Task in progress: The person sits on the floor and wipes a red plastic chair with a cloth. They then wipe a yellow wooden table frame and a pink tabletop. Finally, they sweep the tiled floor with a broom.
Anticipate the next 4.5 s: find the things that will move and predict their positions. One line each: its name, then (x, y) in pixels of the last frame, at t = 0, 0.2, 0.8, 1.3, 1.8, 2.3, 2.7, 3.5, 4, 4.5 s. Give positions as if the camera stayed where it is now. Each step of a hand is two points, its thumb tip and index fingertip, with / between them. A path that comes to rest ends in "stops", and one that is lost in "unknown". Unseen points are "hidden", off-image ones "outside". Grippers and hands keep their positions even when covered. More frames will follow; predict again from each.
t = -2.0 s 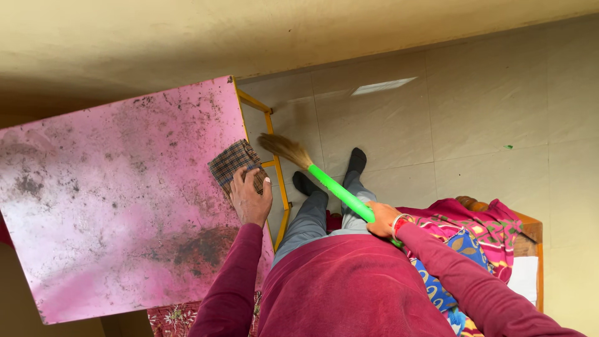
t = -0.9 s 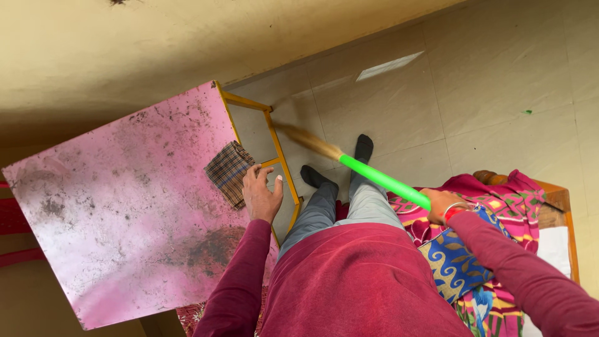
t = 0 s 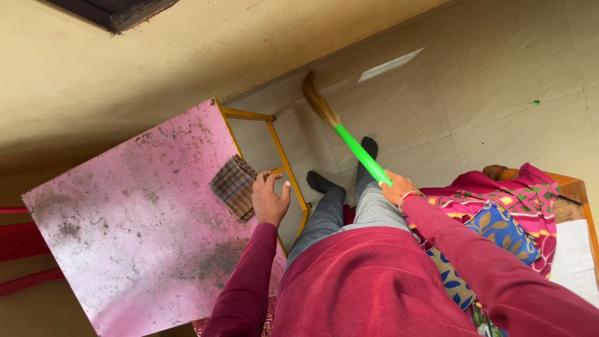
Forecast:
grass broom with green handle: (346, 138) (323, 133) (321, 122) (358, 154) (368, 131) (315, 137) (365, 125) (390, 170) (404, 142) (419, 137)
left hand: (288, 184)/(280, 177) (291, 185)/(284, 178) (285, 184)/(278, 177) (313, 176)/(307, 168) (300, 179)/(292, 172) (317, 171)/(308, 162) (312, 186)/(303, 179) (334, 175)/(326, 167) (328, 182)/(319, 174) (337, 168)/(329, 159)
right hand: (381, 184)/(384, 169) (367, 171)/(367, 160) (355, 151)/(357, 150) (393, 205)/(399, 191) (396, 180)/(400, 169) (347, 166)/(348, 167) (380, 158)/(379, 164) (416, 216)/(417, 203) (424, 207)/(431, 190) (425, 187)/(435, 174)

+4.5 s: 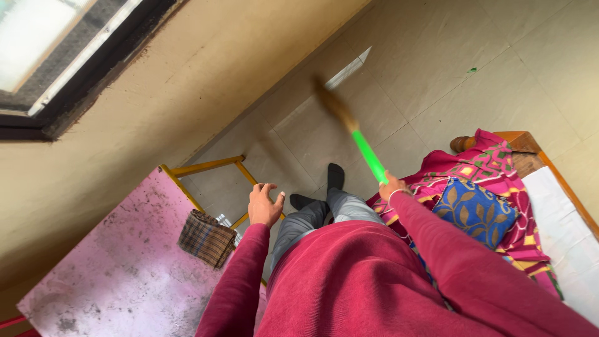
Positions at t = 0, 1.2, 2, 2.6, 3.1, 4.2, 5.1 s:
grass broom with green handle: (359, 139) (353, 90) (400, 79) (376, 107) (346, 143) (294, 173) (348, 160)
left hand: (283, 194)/(275, 188) (254, 142)/(248, 137) (262, 89)/(257, 82) (298, 63)/(297, 54) (298, 57)/(301, 50) (279, 79)/(287, 73) (311, 65)/(316, 57)
right hand: (380, 184)/(386, 168) (356, 142)/(365, 133) (385, 130)/(395, 126) (371, 156)/(381, 150) (280, 176)/(281, 180) (237, 174)/(243, 182) (295, 158)/(308, 170)

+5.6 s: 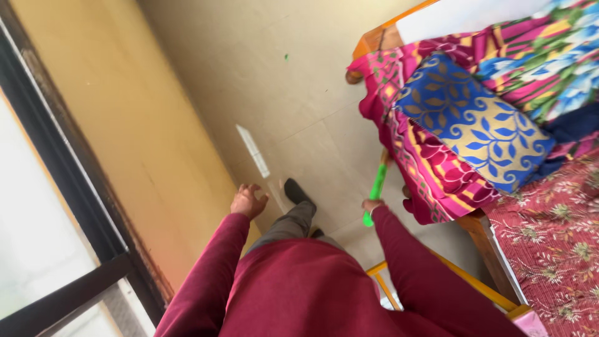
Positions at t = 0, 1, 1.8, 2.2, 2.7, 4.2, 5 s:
grass broom with green handle: (382, 170) (332, 147) (382, 135) (362, 83) (324, 159) (292, 109) (273, 116)
left hand: (266, 196)/(258, 189) (276, 199)/(267, 197) (333, 182)/(322, 185) (327, 207)/(316, 211) (308, 190)/(298, 193) (290, 207)/(282, 211) (291, 212)/(282, 215)
right hand: (359, 203)/(363, 207) (339, 170)/(342, 173) (444, 135)/(422, 122) (405, 109)/(392, 94) (388, 159)/(369, 150) (343, 133)/(333, 114) (324, 133)/(309, 118)

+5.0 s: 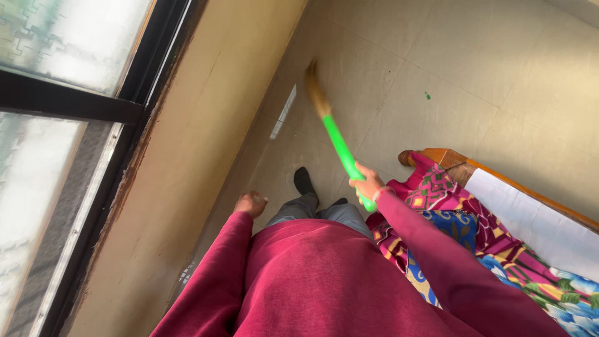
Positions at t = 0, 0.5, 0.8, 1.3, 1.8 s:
grass broom with green handle: (334, 132) (318, 157) (342, 130) (332, 161) (350, 125)
left hand: (267, 199)/(258, 193) (281, 179)/(272, 173) (281, 184)/(273, 178) (287, 177)/(279, 172) (284, 182)/(275, 178)
right hand: (350, 184)/(354, 162) (341, 197)/(342, 177) (347, 180)/(355, 162) (354, 203)/(358, 186) (362, 183)/(371, 164)

